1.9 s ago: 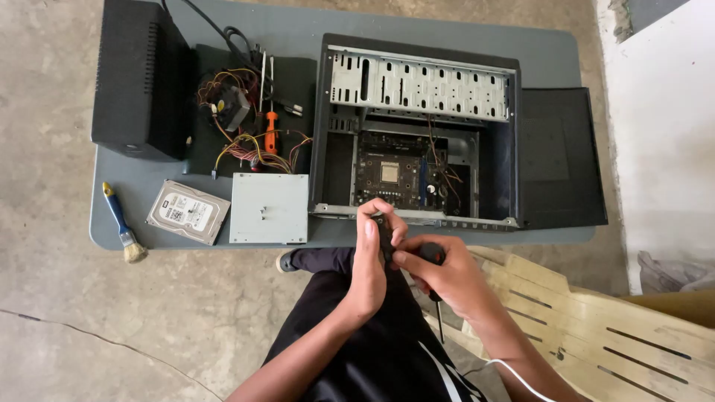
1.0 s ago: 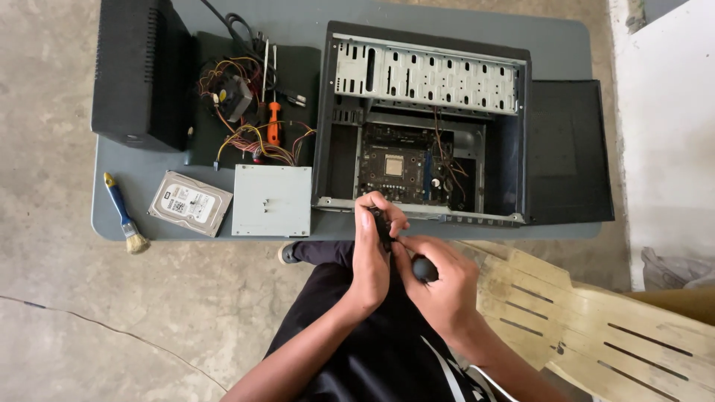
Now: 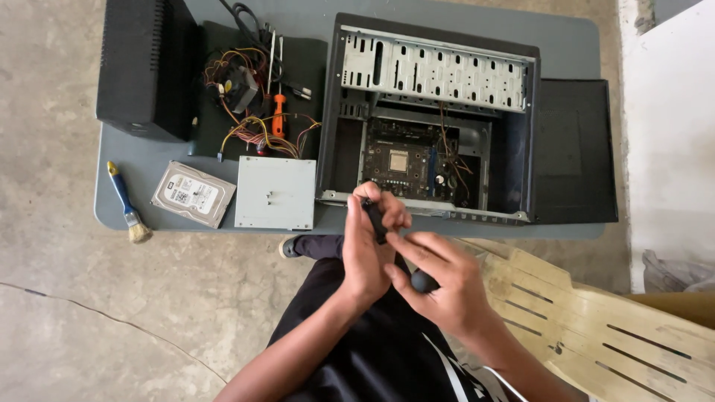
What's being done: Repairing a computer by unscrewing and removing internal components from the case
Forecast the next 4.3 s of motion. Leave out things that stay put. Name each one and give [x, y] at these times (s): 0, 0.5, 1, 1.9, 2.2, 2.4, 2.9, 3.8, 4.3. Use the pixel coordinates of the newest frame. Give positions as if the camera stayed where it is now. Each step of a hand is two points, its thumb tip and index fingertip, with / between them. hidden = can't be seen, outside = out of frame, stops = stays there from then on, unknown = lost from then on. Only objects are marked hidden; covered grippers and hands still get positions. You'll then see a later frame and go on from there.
large black and orange screwdriver: [423, 283] [460, 240] [450, 236] [448, 239] [444, 243] [437, 244] [444, 240] [464, 237] [457, 257]
black plastic cooler bracket: [375, 220] [402, 238] [401, 239] [403, 242] [403, 239] [402, 237] [404, 241] stops
left hand: [352, 199]/[379, 203] [389, 207]/[422, 190] [403, 216]/[436, 199] [405, 215]/[426, 200] [406, 216]/[424, 203] [403, 211]/[424, 200] [408, 214]/[428, 214] [390, 199]/[435, 204] [386, 201]/[427, 196]
right hand: [389, 266]/[390, 236] [415, 227]/[414, 215] [416, 225]/[412, 226] [403, 232]/[413, 229] [410, 230]/[413, 225] [412, 223]/[411, 214] [409, 227]/[413, 227] [419, 229]/[425, 213] [407, 263]/[407, 214]

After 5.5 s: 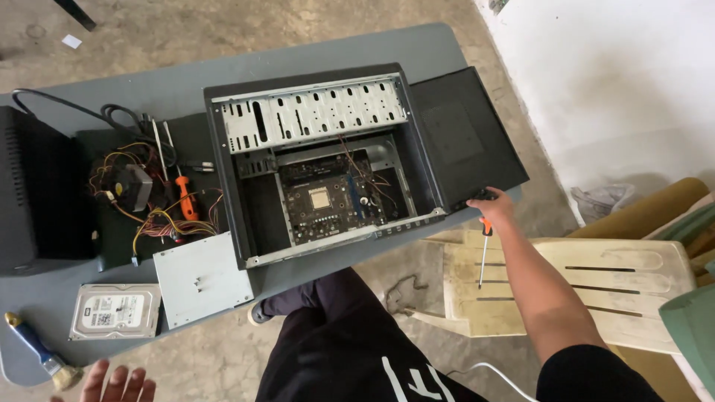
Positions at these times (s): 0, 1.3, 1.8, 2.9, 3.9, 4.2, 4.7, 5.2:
large black and orange screwdriver: [486, 232] [297, 252] [162, 272] [172, 271] stops
black plastic cooler bracket: [481, 198] [463, 203] stops
left hand: [53, 398]/[105, 360] [291, 273]/[308, 258] [168, 286]/[161, 280] [177, 261]/[180, 269] [256, 172]/[212, 141] [246, 186]/[210, 156] [252, 182]/[212, 158] [251, 182]/[214, 160]
right hand: [468, 198]/[485, 191] [342, 204]/[339, 168] [351, 207]/[355, 201] [332, 212]/[347, 208] [324, 203]/[328, 189] [324, 193]/[329, 180] [321, 211]/[317, 191] [324, 210]/[322, 193]

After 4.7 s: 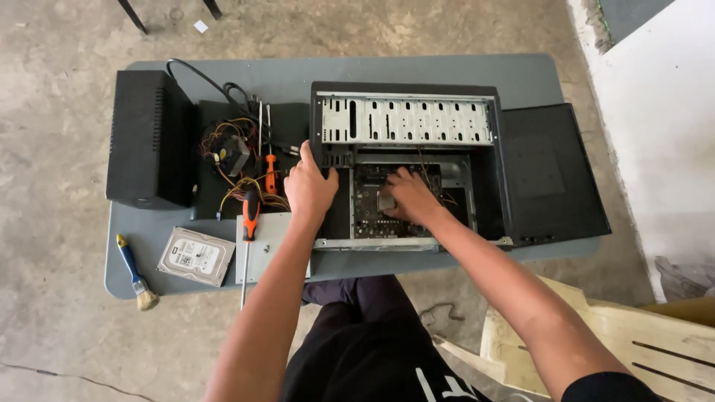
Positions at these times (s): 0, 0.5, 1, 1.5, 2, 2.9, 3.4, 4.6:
square CPU chip: [385, 202] [385, 202] [385, 186] [573, 158] [520, 218] [512, 229] [516, 228] hidden
left hand: [334, 173]/[306, 144] [333, 173]/[307, 147] [333, 170]/[309, 145] [336, 172]/[312, 148] [337, 171]/[310, 145] [335, 171]/[308, 145] [335, 171]/[309, 146] [359, 178]/[357, 178]
right hand: [386, 214]/[386, 195] [388, 215]/[389, 198] [382, 195]/[386, 174] [587, 166]/[559, 153] [523, 216]/[523, 214] [514, 227]/[516, 231] [538, 198]/[544, 201] [416, 176]/[424, 178]

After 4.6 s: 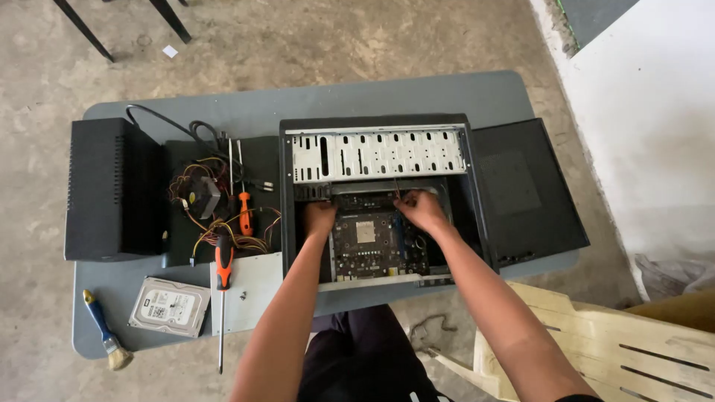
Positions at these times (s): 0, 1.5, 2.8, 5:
black plastic cooler bracket: [363, 208] [371, 203] [480, 221] [515, 260]
left hand: [338, 205]/[336, 205] [332, 241]/[338, 235] [342, 246]/[346, 246] unknown
right hand: [394, 203]/[402, 203] [382, 209]/[384, 209] [479, 231]/[483, 225] unknown

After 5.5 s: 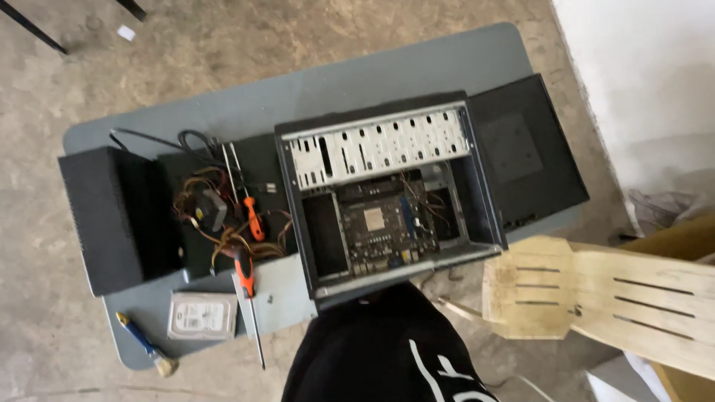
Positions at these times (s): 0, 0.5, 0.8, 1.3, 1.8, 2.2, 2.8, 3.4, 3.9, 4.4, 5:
bundle of thin front-panel wires: [427, 207] [427, 207] [427, 207] [427, 207] [427, 207] [427, 207] [427, 207] [427, 207] [424, 195] [419, 199] [427, 191]
right hand: [430, 386]/[427, 388] [471, 325]/[466, 324] [534, 209]/[529, 214] [465, 203]/[490, 174] [441, 212]/[441, 204] [423, 231]/[423, 214] [415, 246]/[412, 226] [418, 239]/[415, 212] [425, 210]/[423, 200] [413, 219]/[414, 213] [420, 202]/[432, 193]

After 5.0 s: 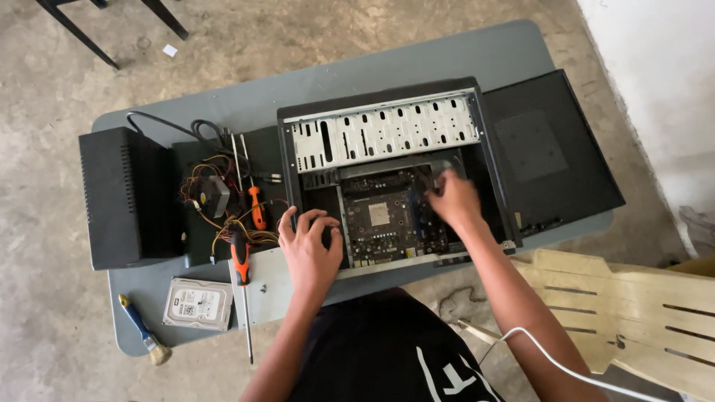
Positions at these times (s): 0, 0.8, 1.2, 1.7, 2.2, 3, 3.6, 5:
large black and orange screwdriver: [244, 281] [244, 281] [244, 281] [245, 278] [242, 283] [369, 179] [355, 172] [354, 168]
bundle of thin front-panel wires: [431, 185] [430, 187] [451, 181] [435, 180] [429, 196] stops
left hand: [333, 233]/[335, 229] [335, 235]/[336, 231] [338, 235]/[336, 230] [234, 252]/[232, 252] [238, 291]/[234, 294] [353, 206]/[359, 188] [324, 205]/[341, 189] [329, 203]/[342, 188]
right hand: [423, 197]/[437, 189] [431, 198]/[436, 196] [457, 173]/[457, 154] [439, 188]/[445, 184] [433, 212]/[433, 206] [365, 170]/[377, 157] [343, 175]/[350, 162] [343, 172]/[351, 161]

